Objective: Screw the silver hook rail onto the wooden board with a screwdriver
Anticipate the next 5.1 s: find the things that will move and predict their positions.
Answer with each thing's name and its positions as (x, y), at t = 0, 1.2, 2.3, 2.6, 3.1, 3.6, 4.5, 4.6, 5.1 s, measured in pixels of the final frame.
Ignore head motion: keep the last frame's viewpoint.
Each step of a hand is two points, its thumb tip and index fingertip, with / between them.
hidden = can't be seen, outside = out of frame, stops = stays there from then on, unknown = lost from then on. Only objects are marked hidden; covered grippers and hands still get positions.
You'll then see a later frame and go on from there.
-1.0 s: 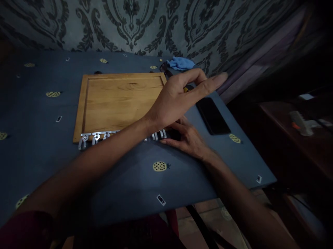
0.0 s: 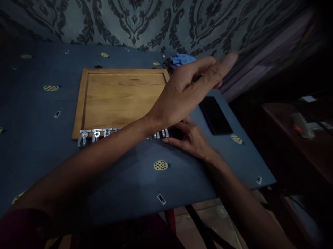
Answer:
screwdriver with yellow and black handle: (194, 83) (199, 88) hidden hidden hidden hidden hidden hidden hidden
left hand: (261, 35)/(209, 92) (267, 45)/(213, 94) (281, 60)/(218, 111) (243, 69)/(210, 95) (273, 53)/(217, 109) (247, 36)/(211, 88) (229, 66)/(208, 97) (230, 72)/(210, 94) (258, 39)/(212, 93)

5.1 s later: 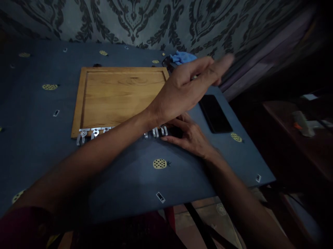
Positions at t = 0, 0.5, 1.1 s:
left hand: (256, 33)/(210, 90) (235, 58)/(203, 88) (253, 15)/(205, 79)

